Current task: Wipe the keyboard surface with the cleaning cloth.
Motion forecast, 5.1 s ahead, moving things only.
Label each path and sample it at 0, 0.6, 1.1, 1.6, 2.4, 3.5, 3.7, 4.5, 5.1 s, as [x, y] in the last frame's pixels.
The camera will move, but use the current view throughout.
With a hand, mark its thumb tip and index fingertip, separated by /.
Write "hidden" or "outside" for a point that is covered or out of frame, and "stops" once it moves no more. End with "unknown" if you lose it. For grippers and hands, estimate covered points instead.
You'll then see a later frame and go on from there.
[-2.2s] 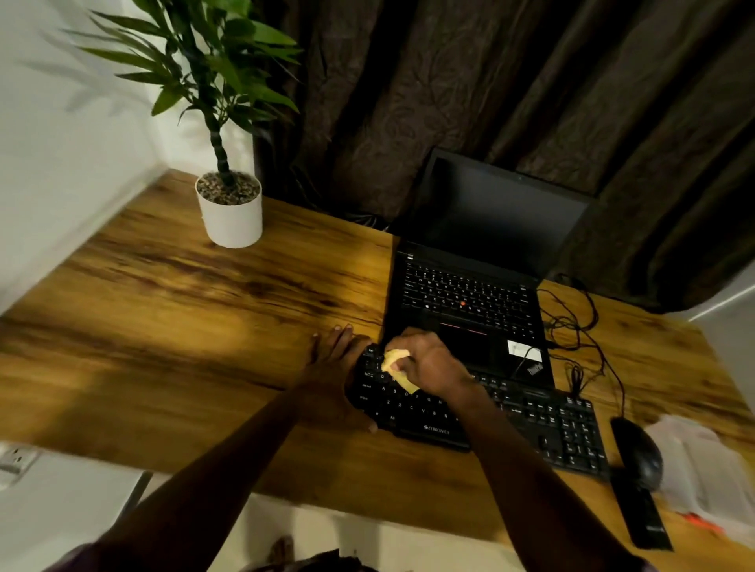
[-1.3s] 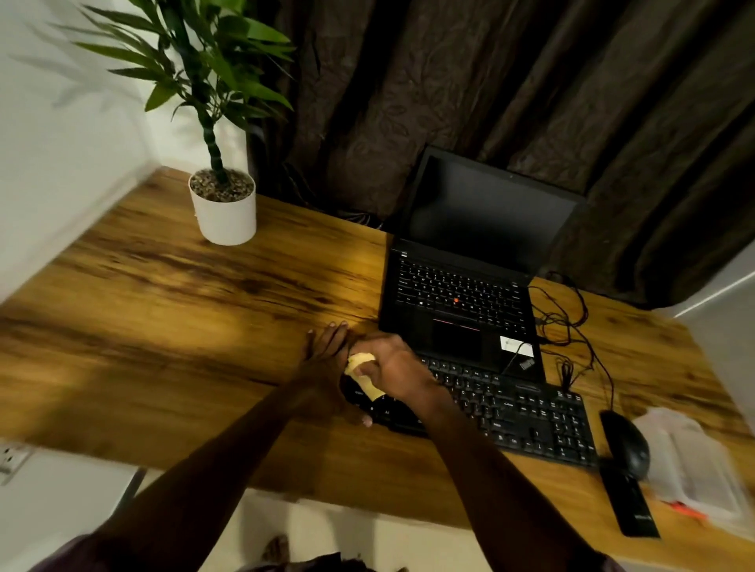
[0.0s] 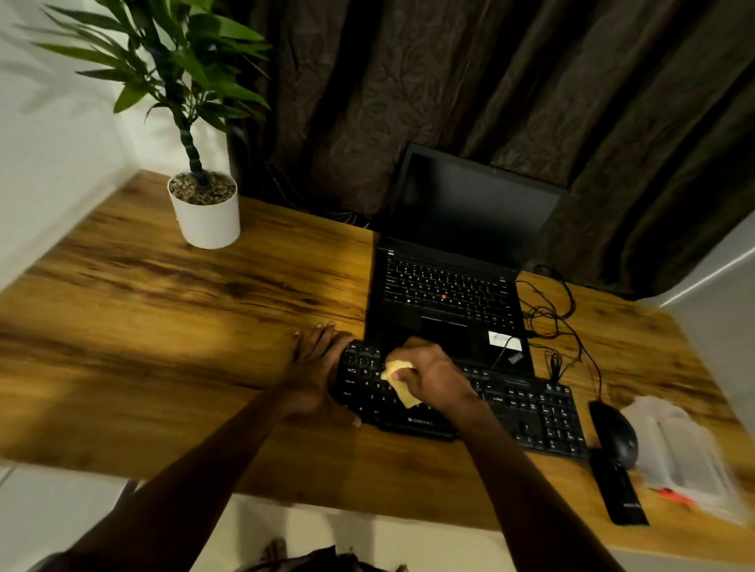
yellow cleaning cloth: [399, 381] [411, 386] [437, 394] [467, 401] [473, 404] [495, 421] [471, 401] [458, 407] [440, 404]
right hand: [394, 376]/[383, 363] [411, 380]/[398, 368] [437, 389]/[426, 373] [470, 397]/[468, 375] [474, 407]/[476, 384] [499, 416]/[512, 401] [469, 410]/[481, 389] [458, 404]/[467, 381] [440, 402]/[426, 391]

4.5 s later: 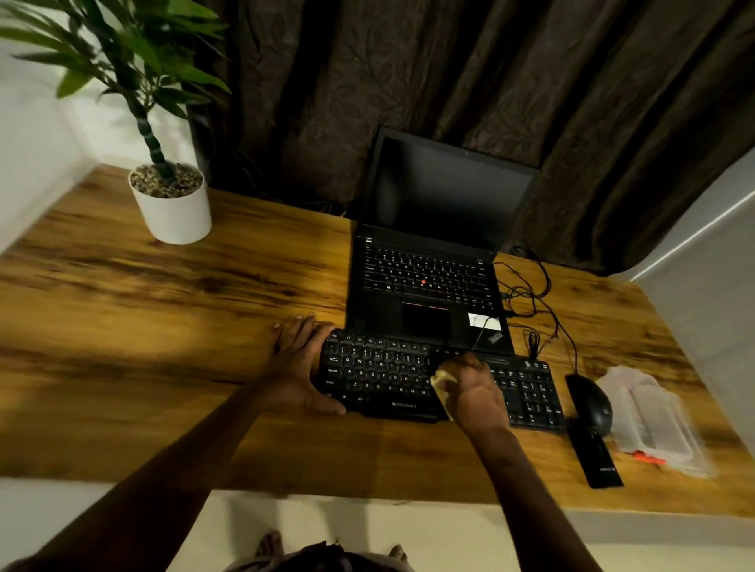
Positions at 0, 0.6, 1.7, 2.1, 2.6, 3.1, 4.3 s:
yellow cleaning cloth: [441, 388] [423, 386] [354, 372] [358, 377] [358, 381] [374, 384] [422, 392]
right hand: [441, 385]/[448, 362] [423, 384]/[409, 374] [351, 364]/[339, 358] [354, 366]/[341, 361] [355, 373]/[345, 370] [368, 381]/[359, 371] [420, 391]/[410, 376]

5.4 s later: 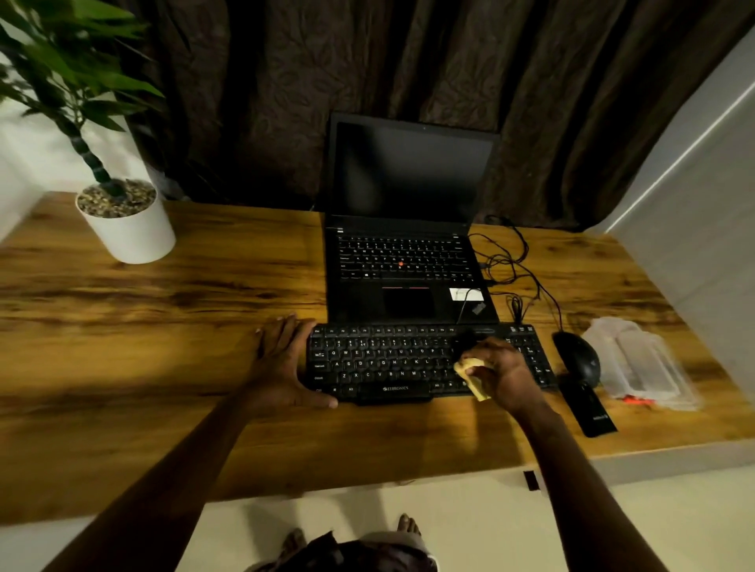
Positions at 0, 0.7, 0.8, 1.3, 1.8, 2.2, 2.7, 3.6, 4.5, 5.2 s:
yellow cleaning cloth: [470, 375] [451, 390] [457, 392] [452, 391] [459, 390] [443, 393] [456, 391] [432, 391] [394, 397] [371, 397]
right hand: [476, 365]/[460, 363] [454, 387]/[443, 372] [461, 389]/[451, 372] [459, 384]/[452, 375] [461, 387]/[454, 370] [447, 388]/[438, 373] [460, 392]/[453, 372] [435, 390]/[429, 373] [389, 386]/[385, 375] [369, 386]/[362, 373]

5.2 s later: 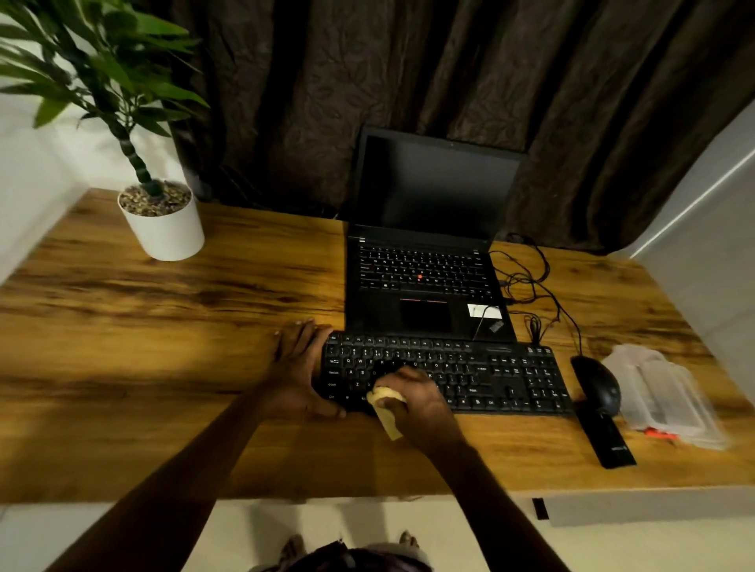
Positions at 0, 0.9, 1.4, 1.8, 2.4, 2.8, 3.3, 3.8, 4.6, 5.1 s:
yellow cleaning cloth: [383, 408] [366, 405] [349, 404] [346, 378] [339, 355] [354, 360] [370, 365] [382, 369] [382, 384] [399, 376]
right hand: [382, 397]/[376, 383] [363, 394]/[358, 379] [345, 393]/[339, 383] [342, 368]/[335, 359] [338, 348]/[327, 337] [352, 355]/[342, 346] [368, 359]/[357, 354] [378, 362]/[369, 357] [379, 375]/[374, 364] [396, 368]/[393, 355]

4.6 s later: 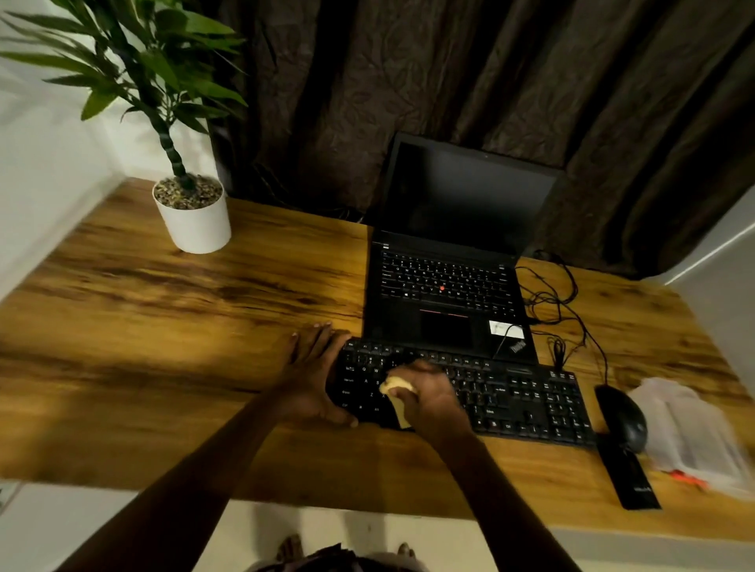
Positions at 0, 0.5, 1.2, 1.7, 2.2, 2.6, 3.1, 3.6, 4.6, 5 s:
yellow cleaning cloth: [396, 397] [414, 390] [443, 399] [453, 400] [459, 414] [500, 402] [540, 374] [578, 378] [577, 378] [554, 378]
left hand: [355, 425]/[348, 331] [357, 426]/[349, 331] [357, 425]/[347, 330] [358, 426]/[348, 331] [356, 426]/[346, 330] [390, 425]/[363, 325] [523, 455]/[483, 358] [507, 445]/[487, 353] stops
right hand: [394, 387]/[389, 375] [411, 381]/[409, 368] [446, 393]/[439, 377] [456, 394]/[447, 381] [460, 406]/[453, 389] [504, 395]/[495, 379] [541, 368]/[534, 354] [578, 373]/[562, 366] [574, 373]/[560, 365] [549, 376]/[538, 368]

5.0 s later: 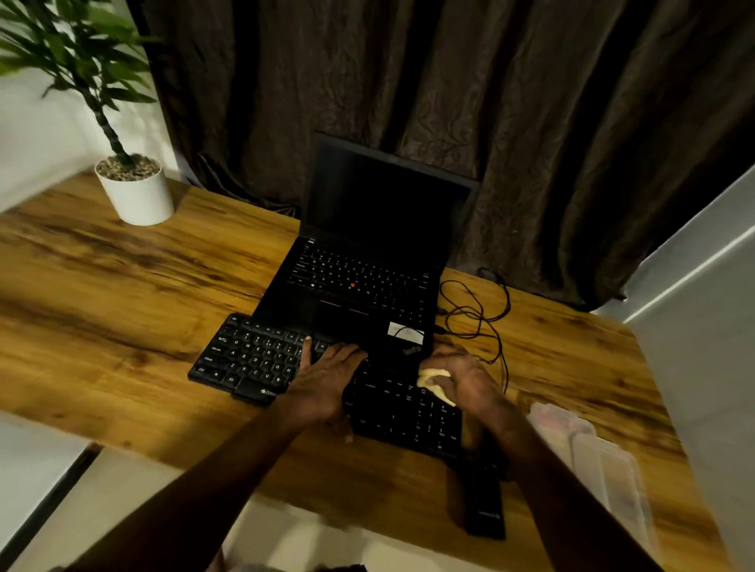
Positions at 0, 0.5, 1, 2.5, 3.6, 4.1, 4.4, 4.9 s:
yellow cleaning cloth: [433, 384] [411, 386] [406, 389] [445, 404] [454, 417] [442, 413] [422, 403] [422, 405]
right hand: [429, 382]/[419, 373] [407, 384]/[399, 374] [403, 384]/[393, 377] [442, 400]/[431, 391] [453, 410]/[443, 404] [442, 407]/[432, 397] [418, 396]/[413, 391] [419, 398]/[415, 389]

